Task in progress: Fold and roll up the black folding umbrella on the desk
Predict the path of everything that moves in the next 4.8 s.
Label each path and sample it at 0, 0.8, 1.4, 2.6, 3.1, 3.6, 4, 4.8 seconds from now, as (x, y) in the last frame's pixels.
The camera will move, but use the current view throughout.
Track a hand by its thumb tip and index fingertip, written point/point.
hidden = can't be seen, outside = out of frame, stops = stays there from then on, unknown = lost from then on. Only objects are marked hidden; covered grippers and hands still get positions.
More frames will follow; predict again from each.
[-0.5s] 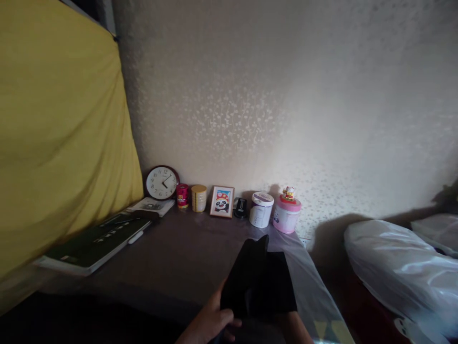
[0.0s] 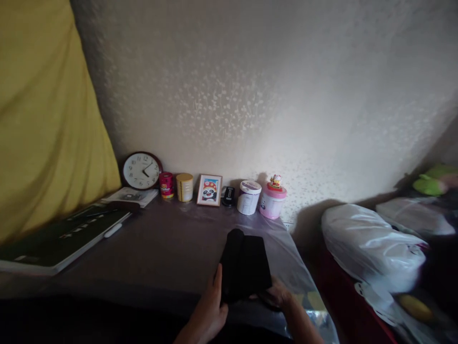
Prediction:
left hand: (219, 306)/(218, 265) (220, 308)/(222, 265) (219, 310)/(227, 271) (221, 301)/(236, 271) (218, 316)/(234, 271) (216, 312)/(229, 268) (215, 312)/(227, 267) (221, 306)/(225, 278)
right hand: (252, 292)/(252, 280) (261, 251)/(260, 255) (230, 237)/(230, 237) (241, 229)/(237, 229) (235, 228)/(234, 234) (267, 255)/(263, 260) (262, 254)/(261, 254) (230, 237)/(230, 234)

